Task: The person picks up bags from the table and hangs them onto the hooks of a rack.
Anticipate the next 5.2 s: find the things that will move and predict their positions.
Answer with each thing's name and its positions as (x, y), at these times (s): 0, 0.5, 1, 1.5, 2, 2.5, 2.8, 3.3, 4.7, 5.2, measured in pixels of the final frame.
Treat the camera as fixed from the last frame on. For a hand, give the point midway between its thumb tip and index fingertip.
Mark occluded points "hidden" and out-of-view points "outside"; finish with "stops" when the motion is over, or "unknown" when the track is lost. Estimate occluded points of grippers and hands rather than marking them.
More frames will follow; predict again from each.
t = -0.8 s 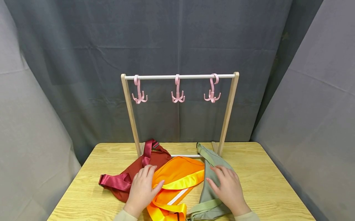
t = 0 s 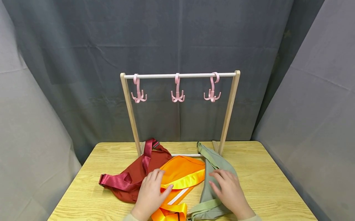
left hand: (175, 177) (187, 184) (200, 186) (209, 191) (213, 199) (213, 206) (213, 206) (212, 207) (212, 203) (212, 200)
right hand: (214, 177) (212, 182) (214, 181) (216, 179) (224, 181) (224, 185) (223, 189) (225, 194) stops

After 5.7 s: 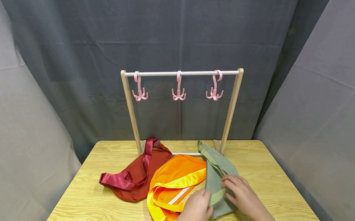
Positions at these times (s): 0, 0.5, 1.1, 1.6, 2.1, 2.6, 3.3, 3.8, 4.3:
sage green shoulder bag: (220, 185) (220, 186) (220, 186) (221, 186) (221, 187) (220, 188) (218, 190) (215, 193) (214, 195)
left hand: (215, 201) (213, 198) (210, 192) (209, 188) (204, 184) (201, 181) (198, 173) (194, 172) (196, 179)
right hand: (227, 190) (227, 184) (226, 176) (225, 170) (226, 168) (226, 167) (227, 161) (225, 162) (220, 166)

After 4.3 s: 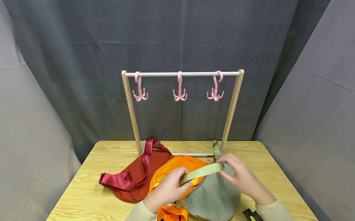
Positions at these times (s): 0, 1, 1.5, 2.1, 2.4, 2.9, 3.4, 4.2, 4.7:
left hand: (196, 179) (200, 180) (199, 178) (197, 176) (195, 174) (193, 169) (193, 166) (192, 157) (192, 153)
right hand: (221, 167) (215, 172) (214, 172) (214, 168) (213, 165) (214, 161) (216, 158) (218, 151) (219, 148)

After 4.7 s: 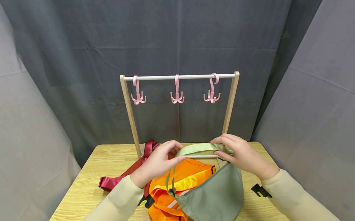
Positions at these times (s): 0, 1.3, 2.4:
sage green shoulder bag: (214, 196) (208, 196) (202, 183)
left hand: (190, 154) (191, 137) (195, 123)
right hand: (216, 149) (222, 137) (224, 124)

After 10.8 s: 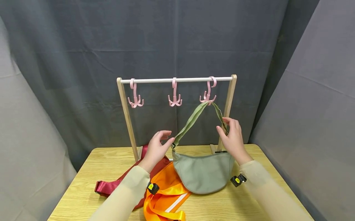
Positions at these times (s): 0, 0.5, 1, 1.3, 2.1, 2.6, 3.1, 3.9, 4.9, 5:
left hand: (179, 135) (177, 145) (174, 159) (176, 167) (171, 181) (169, 186) (168, 192) (168, 199) (166, 191) (166, 191)
right hand: (224, 122) (223, 135) (221, 153) (220, 162) (212, 180) (208, 188) (209, 195) (207, 199) (192, 188) (190, 187)

